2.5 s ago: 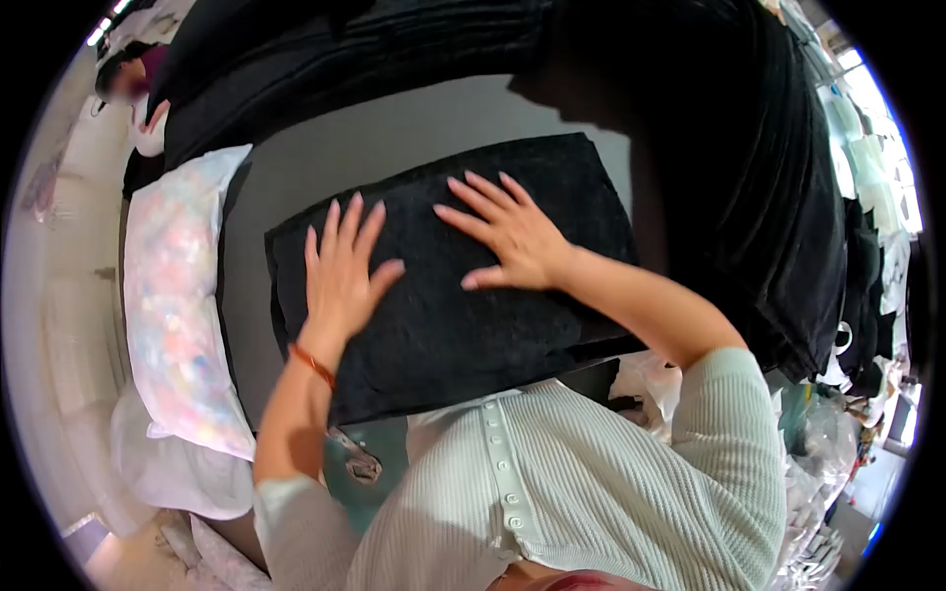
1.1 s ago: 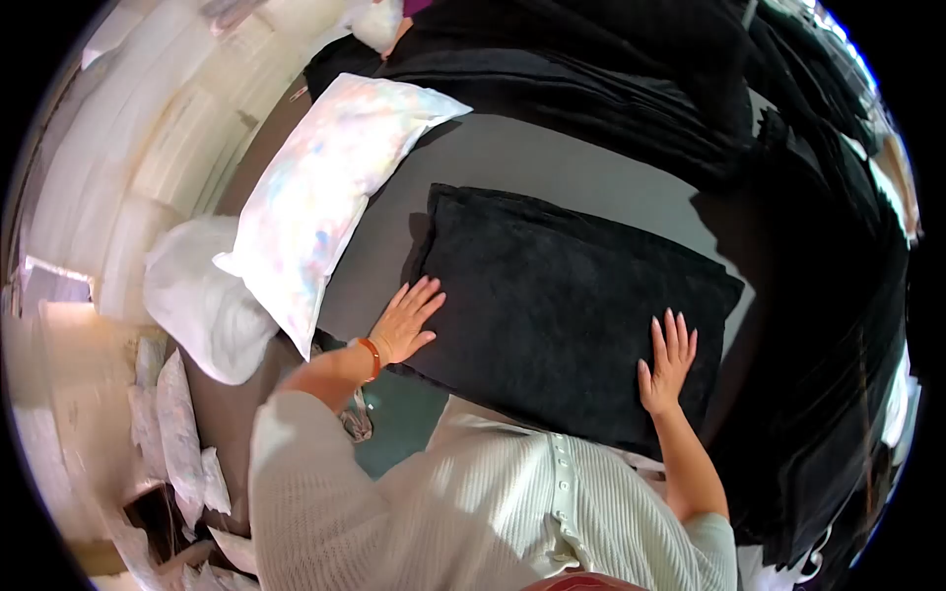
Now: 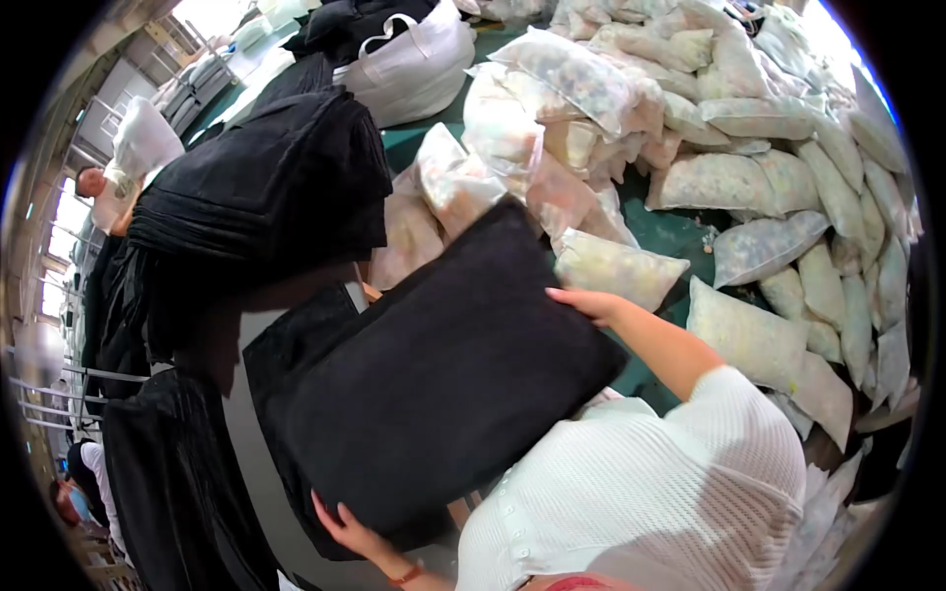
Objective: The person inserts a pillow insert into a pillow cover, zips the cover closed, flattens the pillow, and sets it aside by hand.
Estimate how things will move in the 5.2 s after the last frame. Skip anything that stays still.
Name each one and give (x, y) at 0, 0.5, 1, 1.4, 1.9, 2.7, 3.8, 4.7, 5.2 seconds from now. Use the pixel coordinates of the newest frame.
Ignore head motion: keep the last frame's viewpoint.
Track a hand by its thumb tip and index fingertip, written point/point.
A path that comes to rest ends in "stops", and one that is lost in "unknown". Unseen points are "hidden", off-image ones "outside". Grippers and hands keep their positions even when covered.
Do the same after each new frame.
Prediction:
stuffed black pillow: (443, 377) (568, 231) outside outside hidden hidden hidden hidden hidden
white pillow insert with pastel filling: (503, 126) (503, 126) (503, 126) (503, 126) (503, 126) (509, 134) (291, 517) (289, 503) (321, 514)
left hand: (338, 505)/(316, 490) (418, 356)/(399, 344) (425, 294)/(410, 295) (453, 272)/(437, 280) (417, 150)/(421, 151) (377, 38)/(398, 34) (348, 589)/outside (316, 533)/(299, 553) (328, 540)/(316, 560)
right hand: (542, 290)/(530, 305) (686, 246)/(668, 241) (575, 3)/outside outside (498, 139)/(496, 147) (537, 141)/(541, 144) (467, 558)/(456, 555) (282, 501)/(253, 508) (299, 511)/(270, 517)

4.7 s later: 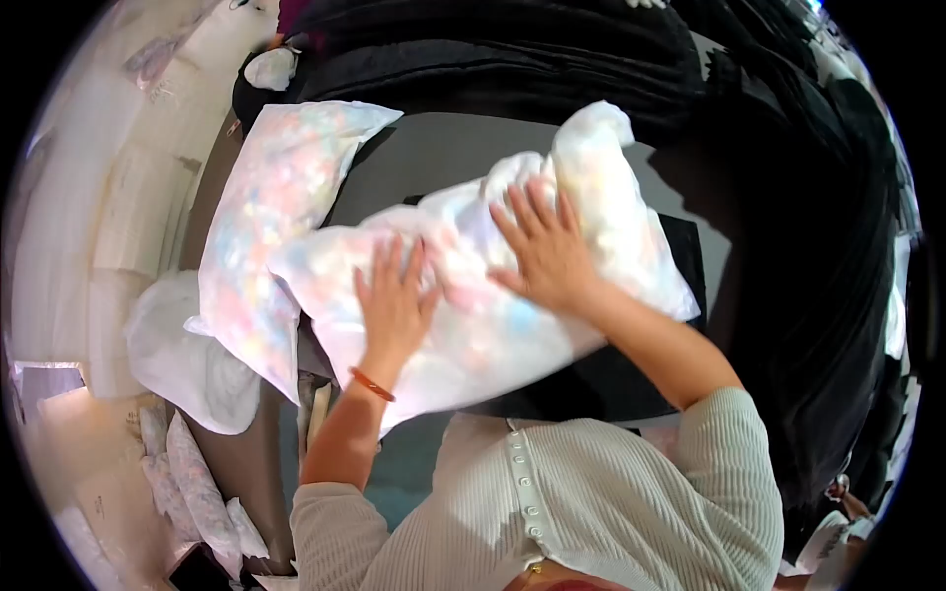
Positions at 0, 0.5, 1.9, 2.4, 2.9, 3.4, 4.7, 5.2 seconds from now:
white pillow insert with pastel filling: (488, 288) (472, 281) (482, 299) (458, 301) (466, 295) (471, 292) (528, 297) (512, 298)
left hand: (434, 285)/(410, 242) (423, 256)/(399, 221) (447, 320)/(431, 274) (386, 266)/(359, 239) (401, 237)/(371, 200) (355, 237)/(316, 228) (546, 314)/(558, 271) (356, 268)/(334, 244)
right hand: (494, 269)/(497, 204) (474, 248)/(477, 194) (538, 360)/(564, 298) (529, 331)/(559, 276) (557, 366)/(575, 322) (553, 357)/(569, 315) (646, 368)/(660, 341) (653, 284)/(692, 261)

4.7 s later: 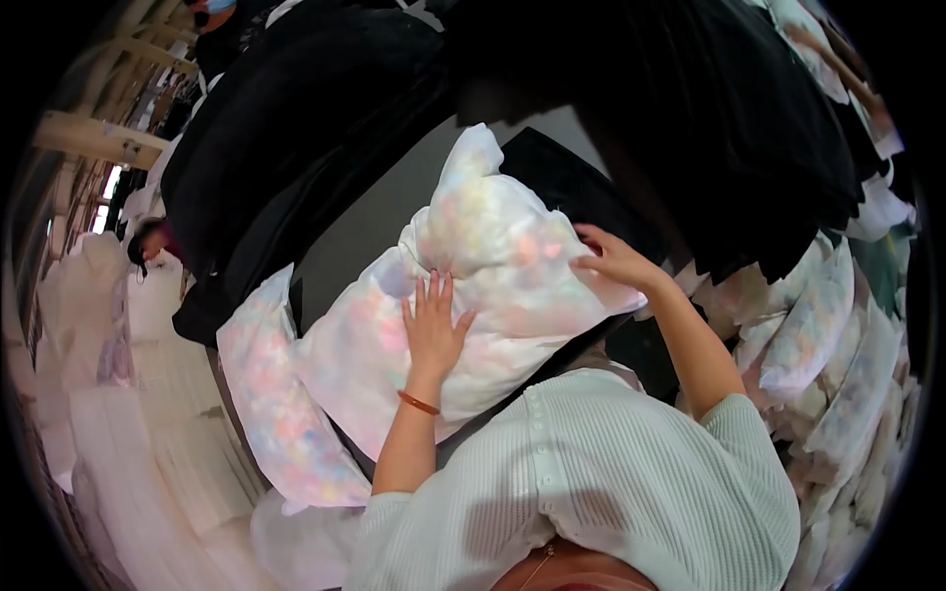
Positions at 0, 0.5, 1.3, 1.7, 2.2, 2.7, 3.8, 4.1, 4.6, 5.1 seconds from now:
white pillow insert with pastel filling: (451, 303) (428, 320) (418, 322) (575, 259) (616, 355) (682, 381) (560, 306) (508, 340) (433, 352) (413, 349)
black pillow cover: (569, 185) (569, 185) (569, 185) (569, 185) (478, 306) (499, 283) (462, 304) (445, 322) (429, 349) (369, 358)
left hand: (466, 303)/(443, 268) (328, 385)/(307, 381) (484, 356)/(482, 352) (333, 359)/(329, 348) (439, 287)/(438, 275) (510, 237)/(513, 219) (438, 286)/(436, 275) (434, 304)/(433, 281) (382, 256)/(388, 243) (341, 264)/(346, 254)
right hand: (570, 265)/(573, 233) (493, 210)/(522, 158) (439, 308)/(442, 277) (627, 240)/(628, 223) (671, 344)/(671, 329) (736, 402)/(740, 384) (612, 295)/(615, 280) (540, 330)/(542, 317) (452, 333)/(461, 318) (384, 332)/(406, 318)

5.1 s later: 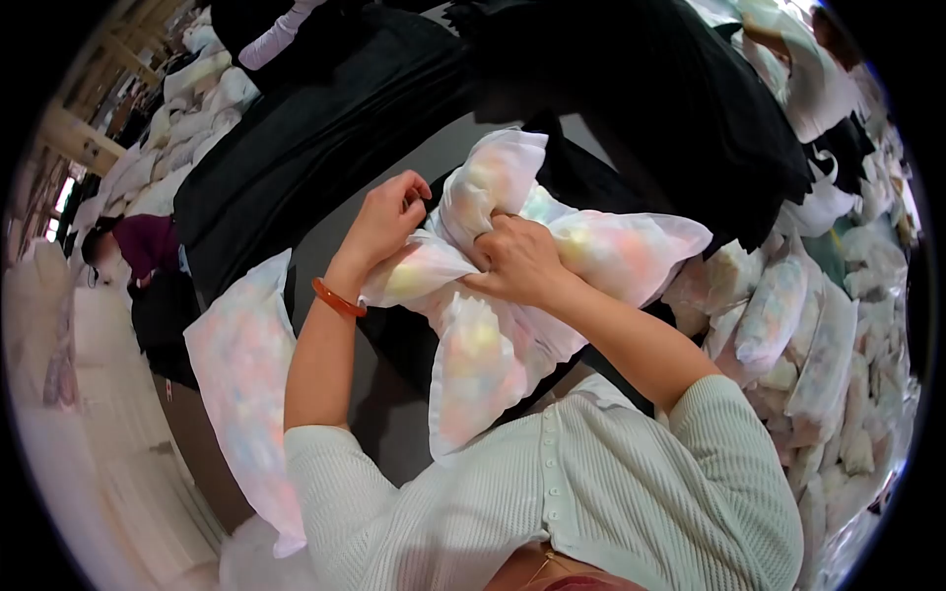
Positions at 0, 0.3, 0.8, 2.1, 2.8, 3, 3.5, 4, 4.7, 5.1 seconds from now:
white pillow insert with pastel filling: (503, 295) (488, 290) (508, 256) (516, 276) (501, 285) (506, 301) (491, 297) (528, 291) (508, 291) (484, 312)
black pillow cover: (406, 337) (596, 185) (611, 195) (561, 136) (515, 172) (506, 185) (483, 183) (483, 183) (414, 238) (449, 208)
left hand: (417, 204)/(421, 197) (442, 217)/(458, 176) (455, 201)/(468, 174) (541, 145)/(536, 139) (477, 218)/(458, 217) (500, 241)/(481, 241) (345, 290)/(311, 293) (461, 264)/(428, 241) (394, 266)/(388, 266) (380, 265)/(382, 274)
right hand: (468, 280)/(495, 263) (484, 253)/(514, 244) (538, 185)/(576, 140) (526, 202)/(536, 168) (516, 164)/(523, 140) (513, 160)/(519, 139) (519, 176)/(518, 157) (429, 254)/(431, 204) (455, 246)/(446, 222) (435, 284)/(406, 251)

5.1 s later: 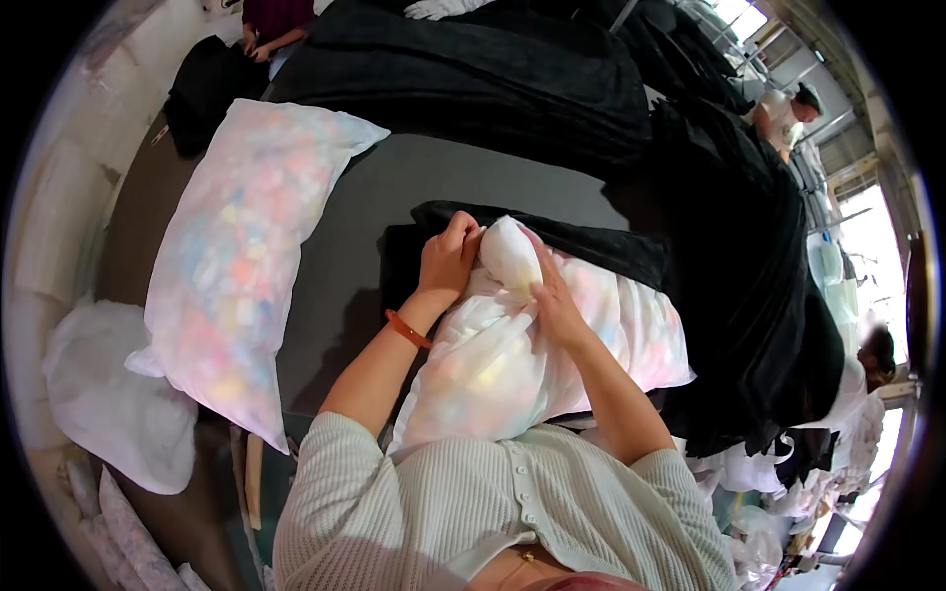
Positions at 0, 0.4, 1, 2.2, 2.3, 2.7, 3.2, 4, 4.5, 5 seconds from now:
white pillow insert with pastel filling: (532, 340) (537, 342) (530, 353) (654, 348) (657, 342) (676, 341) (638, 305) (618, 321) (614, 333) (631, 342)
black pillow cover: (547, 236) (542, 239) (505, 251) (574, 237) (574, 237) (586, 345) (556, 315) (604, 328) (640, 324) (655, 332)
left hand: (484, 227)/(474, 233) (504, 244)/(494, 243) (505, 290)/(495, 284) (671, 399)/(706, 365) (674, 393)/(710, 361) (685, 311)/(708, 289) (660, 259)/(672, 243) (633, 307)/(644, 309) (645, 338)/(648, 330) (648, 356)/(650, 351)
right hand: (520, 286)/(518, 240) (510, 289)/(507, 265) (481, 300)/(476, 295) (677, 373)/(666, 370) (675, 363)/(667, 358) (650, 353)/(644, 345) (590, 318)/(584, 314) (642, 318)/(637, 324) (664, 334)/(663, 334) (663, 350)/(662, 344)

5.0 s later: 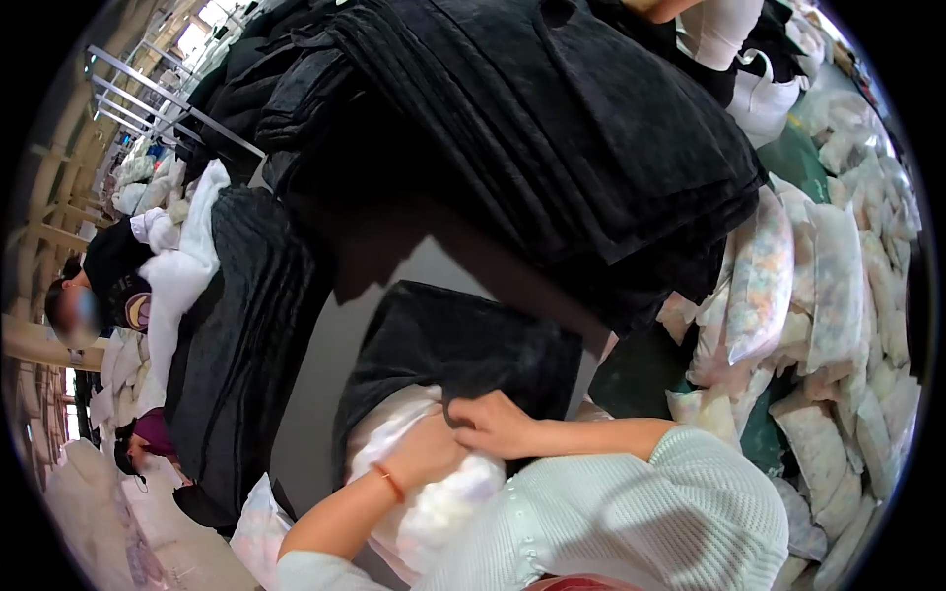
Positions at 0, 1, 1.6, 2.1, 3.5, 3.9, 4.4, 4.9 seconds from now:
white pillow insert with pastel filling: (429, 473) (421, 507) (396, 508) (362, 535) outside (418, 565) (397, 558) (383, 550)
black pillow cover: (473, 362) (401, 370) (481, 498) (460, 499) (440, 570) (405, 577) (401, 579) (393, 578)
left hand: (471, 434)/(472, 418) (417, 556)/(419, 554) (435, 558)/(443, 549) (428, 508)/(411, 499) (456, 580)/(442, 576) outside outside outside
right hand: (459, 433)/(458, 421) (478, 389)/(474, 374) (478, 460)/(469, 467) (393, 504)/(362, 503) outside (430, 574)/(421, 571) (457, 579)/(448, 587) (439, 579)/(430, 579)

